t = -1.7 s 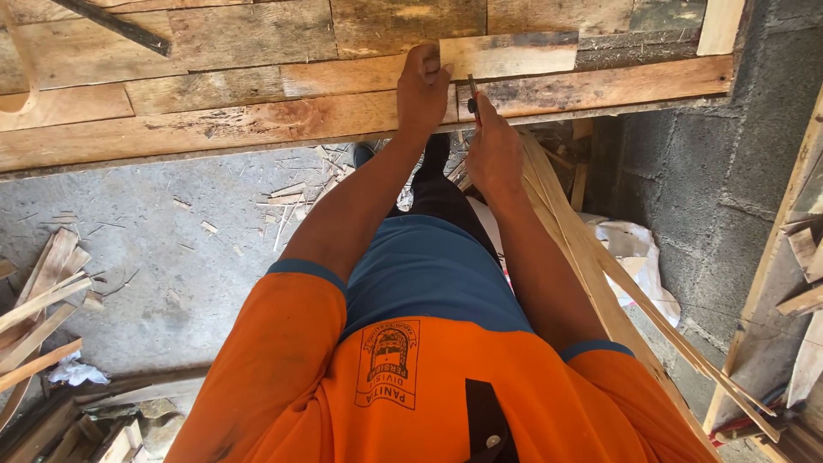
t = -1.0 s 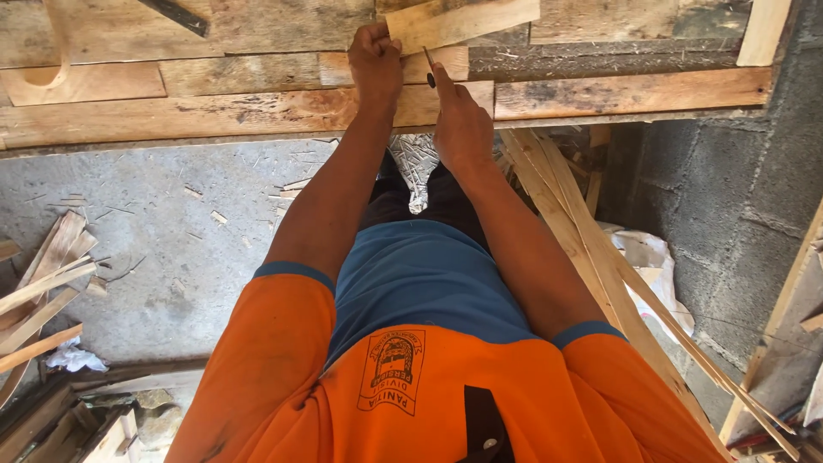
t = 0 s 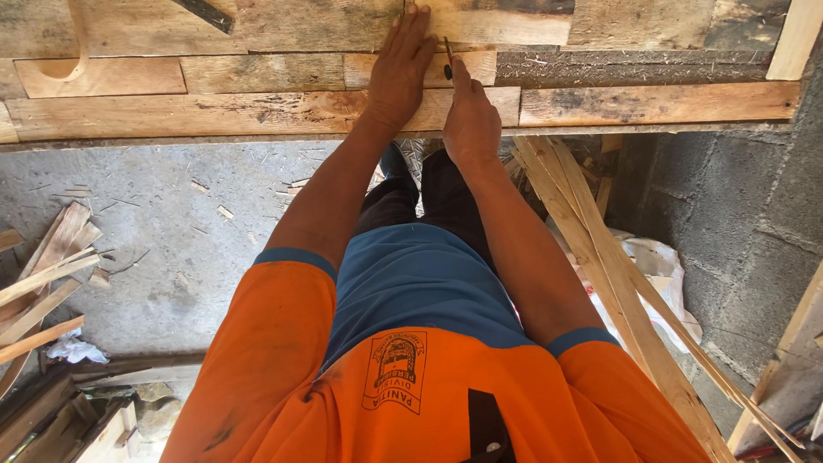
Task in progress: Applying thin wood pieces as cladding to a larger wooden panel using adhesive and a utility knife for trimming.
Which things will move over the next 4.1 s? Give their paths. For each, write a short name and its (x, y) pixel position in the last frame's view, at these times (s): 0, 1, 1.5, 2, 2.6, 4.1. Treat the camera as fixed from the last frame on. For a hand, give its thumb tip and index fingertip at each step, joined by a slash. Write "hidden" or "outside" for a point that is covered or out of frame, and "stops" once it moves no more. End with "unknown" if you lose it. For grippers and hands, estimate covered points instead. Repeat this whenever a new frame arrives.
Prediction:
thin wood strip with a dark edge: (495, 22) (498, 8) (480, 9) (496, 7) outside outside
left hand: (418, 55)/(431, 34) (430, 38)/outside (428, 33)/(428, 6) (427, 59)/(437, 32) stops
right hand: (460, 111)/(462, 57) (461, 101)/(463, 55) (465, 100)/(465, 47) (466, 104)/(465, 50) (461, 95)/(457, 51) (463, 81)/(456, 43)

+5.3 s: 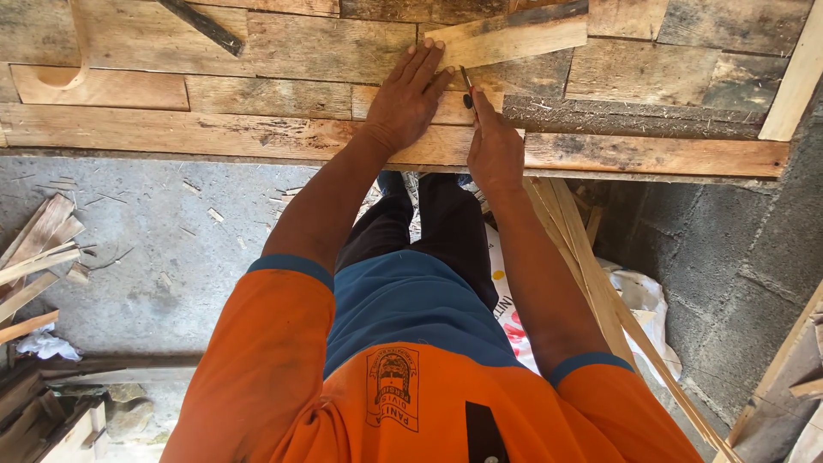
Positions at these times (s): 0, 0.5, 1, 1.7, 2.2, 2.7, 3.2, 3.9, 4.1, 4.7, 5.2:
thin wood strip with a dark edge: (508, 37) (505, 42) (502, 40) (509, 38) (503, 65) (448, 10) stops
red utility knife: (472, 99) (469, 101) (468, 104) (492, 141) (497, 145) (494, 119) (483, 90) (479, 84) (476, 82) (475, 87) (486, 101)
left hand: (441, 94)/(449, 66) (437, 98)/(446, 70) (435, 98)/(446, 70) (437, 57)/(448, 41) (448, 56)/(451, 48) (442, 52)/(434, 51) (452, 76)/(461, 58) (446, 81)/(461, 61) (448, 80)/(458, 64) (454, 75)/(453, 75) (457, 74)/(456, 71)
right hand: (478, 123)/(478, 88) (477, 126)/(471, 92) (480, 127)/(472, 93) (492, 160)/(505, 123) (495, 164)/(510, 129) (493, 138)/(510, 100) (485, 115)/(493, 73) (483, 104)/(488, 66) (481, 110)/(483, 69) (483, 114)/(482, 76) (489, 129)/(497, 88)

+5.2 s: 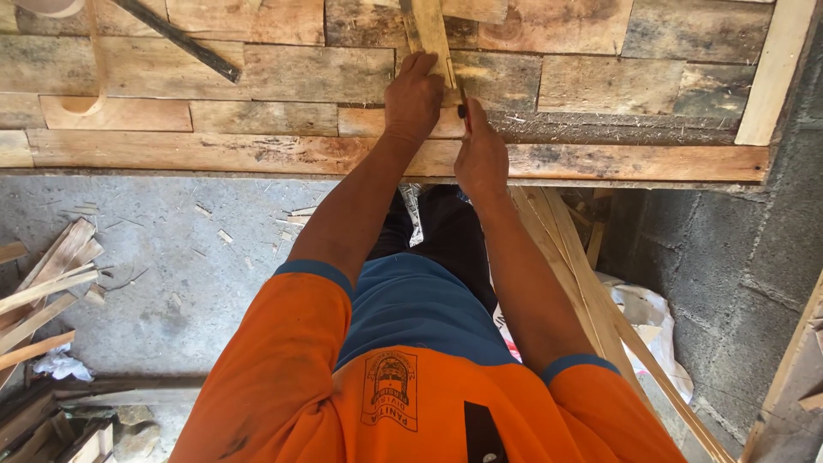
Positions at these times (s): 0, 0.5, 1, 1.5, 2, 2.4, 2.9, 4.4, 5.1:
thin wood strip with a dark edge: (427, 31) (424, 28) (425, 29) (412, 25) (480, 117) (527, 115) (536, 109) (545, 114) (542, 117)
red utility knife: (464, 112) (504, 167) (513, 206) (520, 207) (584, 113) (621, 120) (625, 117) (623, 114) (618, 116)
left hand: (438, 90)/(437, 87) (433, 53)/(392, 17) (420, 24)/(410, 25) (395, 23)/(399, 20) (461, 110)/(461, 105) (449, 81)/(437, 70) (468, 127)/(463, 122) (455, 150)/(471, 124) (455, 150)/(471, 123)
right hand: (468, 138)/(473, 100) (500, 184)/(513, 159) (507, 220)/(521, 200) (509, 209)/(521, 203) (556, 122)/(568, 104) (586, 123)/(596, 119) (596, 119)/(605, 116) (597, 123)/(610, 115) (590, 125)/(600, 129)

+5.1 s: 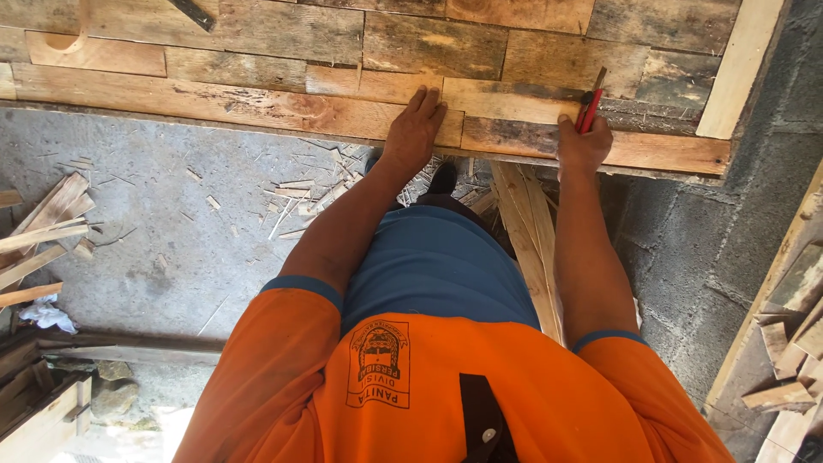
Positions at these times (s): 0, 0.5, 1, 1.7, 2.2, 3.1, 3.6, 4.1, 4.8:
thin wood strip with a dark edge: (514, 102) (511, 102) (509, 101) (508, 101) (515, 100) (559, 18) (557, 2) (567, 9) (557, 4)
red utility knife: (592, 105) (584, 104) (588, 103) (587, 99) (603, 100) (573, 103) (605, 104) (608, 47) outside
left hand: (425, 129)/(442, 102) (423, 129)/(440, 102) (434, 129)/(442, 103) (435, 133)/(452, 104) (426, 128)/(452, 95) (538, 75)/(535, 61) (534, 51)/(531, 39) (543, 67)/(538, 48) (531, 86)/(554, 24)
right hand: (564, 114)/(574, 119) (565, 117)/(576, 118) (561, 117)/(577, 114) (560, 114)/(569, 117) (577, 109)/(582, 111) (545, 99)/(553, 99) (582, 100)/(581, 101) (599, 58)/(614, 36) (570, 6)/outside

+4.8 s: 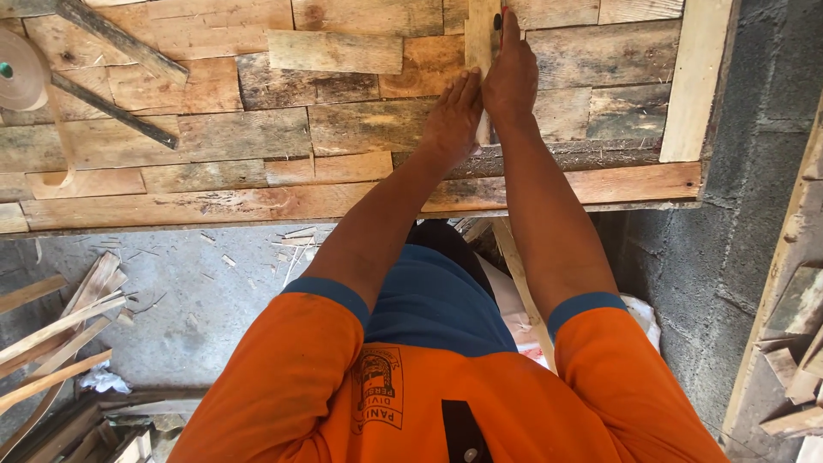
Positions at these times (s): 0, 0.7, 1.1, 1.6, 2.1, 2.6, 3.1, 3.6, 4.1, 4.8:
red utility knife: (502, 24) (499, 18) (496, 19) (497, 20) (497, 22) (497, 30) (497, 39) (496, 55) (497, 59) (498, 79)
right hand: (499, 53)/(513, 9) (490, 53)/(511, 4) (487, 56)/(508, 6) (497, 51)/(504, 10) (496, 57)/(503, 11) (496, 58)/(509, 19) (497, 65)/(507, 26) (497, 83)/(505, 42) (500, 86)/(506, 49) (498, 104)/(507, 68)

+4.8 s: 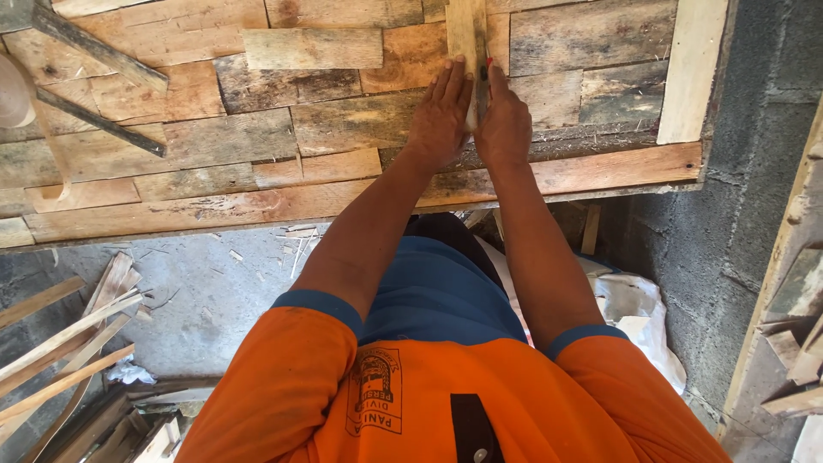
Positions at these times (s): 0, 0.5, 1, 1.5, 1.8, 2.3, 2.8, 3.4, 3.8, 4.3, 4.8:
thin wood strip with a dark edge: (469, 58) (470, 58) (470, 61) (471, 62) (470, 63) (473, 61) (475, 62) (473, 59) (476, 55) (484, 74) (511, 124)
red utility knife: (487, 71) (489, 79) (489, 96) (492, 115) (492, 124) (492, 150) (496, 172) (510, 71) (512, 68) (511, 115) (561, 121)
left hand: (466, 130)/(467, 72) (466, 130)/(467, 70) (466, 131)/(468, 70) (464, 129)/(468, 71) (465, 130)/(468, 69) (467, 126)/(469, 67) (469, 129)/(470, 68) (464, 134)/(471, 67) (474, 121)/(475, 64) (471, 99)/(468, 75) (488, 141)/(494, 126)
right hand: (489, 97)/(497, 58) (493, 115)/(498, 73) (494, 131)/(499, 91) (498, 149)/(503, 108) (495, 162)/(501, 120) (495, 184)/(503, 143) (498, 200)/(509, 164) (495, 95)/(508, 92) (494, 94)/(496, 92) (486, 141)/(489, 129) (528, 142)/(529, 137)

